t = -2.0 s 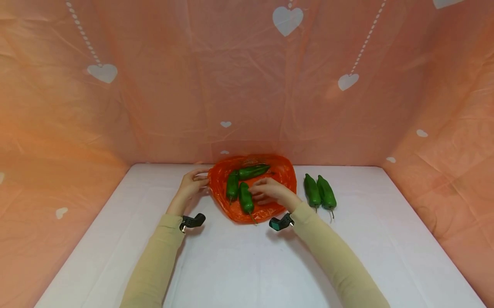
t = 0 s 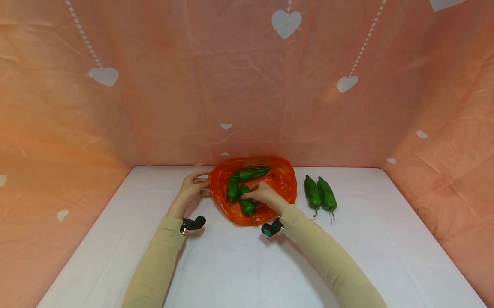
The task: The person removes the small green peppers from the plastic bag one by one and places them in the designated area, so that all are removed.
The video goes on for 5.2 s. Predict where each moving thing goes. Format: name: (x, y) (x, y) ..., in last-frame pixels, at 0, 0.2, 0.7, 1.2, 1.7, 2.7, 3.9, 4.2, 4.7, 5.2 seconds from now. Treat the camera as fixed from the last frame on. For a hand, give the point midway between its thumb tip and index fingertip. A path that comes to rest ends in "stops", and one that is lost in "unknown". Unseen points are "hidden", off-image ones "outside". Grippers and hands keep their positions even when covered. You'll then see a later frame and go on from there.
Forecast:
green pepper: (246, 201) (247, 201) (248, 200) (249, 197) (252, 194) (268, 181) (298, 176) (306, 175) (320, 174) (331, 179)
right hand: (242, 199) (242, 199) (244, 195) (246, 193) (250, 188) (267, 176) (297, 171) (305, 169) (320, 169) (330, 174)

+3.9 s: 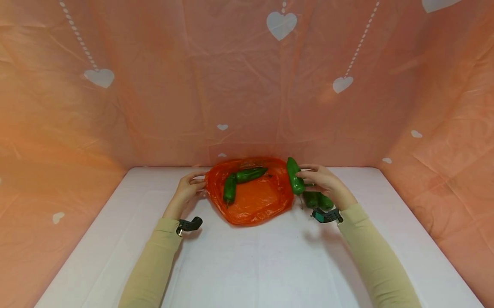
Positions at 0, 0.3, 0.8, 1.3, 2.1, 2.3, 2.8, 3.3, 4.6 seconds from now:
green pepper: (295, 176) (303, 175) (317, 174) (328, 179) (343, 192) (343, 195) (341, 196) stops
right hand: (294, 171) (302, 169) (317, 169) (326, 174) (342, 188) (341, 190) stops

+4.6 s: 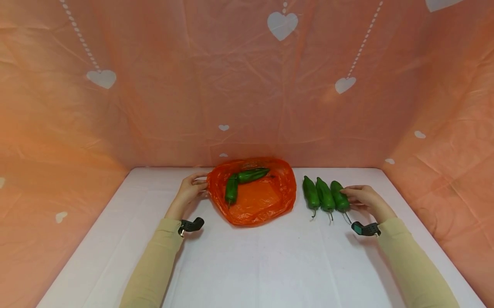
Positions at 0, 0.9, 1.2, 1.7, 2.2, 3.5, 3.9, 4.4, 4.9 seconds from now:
right hand: (340, 191) (349, 171) (340, 164) (318, 161) (296, 162) (254, 170) (247, 177) (241, 182) (237, 187)

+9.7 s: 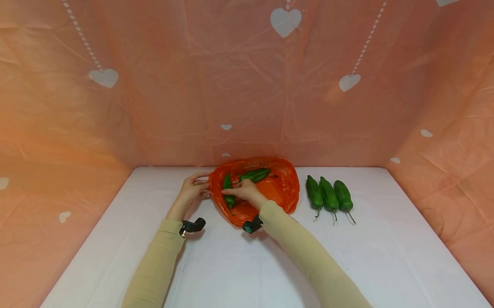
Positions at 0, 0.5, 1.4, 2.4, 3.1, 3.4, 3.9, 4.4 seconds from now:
green pepper: (228, 191) (230, 192) (231, 188) (256, 173) (273, 176) (281, 175) (299, 173) (327, 170)
right hand: (225, 193) (226, 193) (230, 186) (256, 173) (274, 174) (282, 174) (302, 173) (329, 168)

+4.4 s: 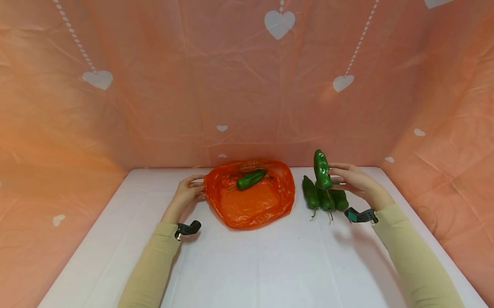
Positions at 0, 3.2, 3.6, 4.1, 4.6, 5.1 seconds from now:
green pepper: (322, 170) (352, 195) stops

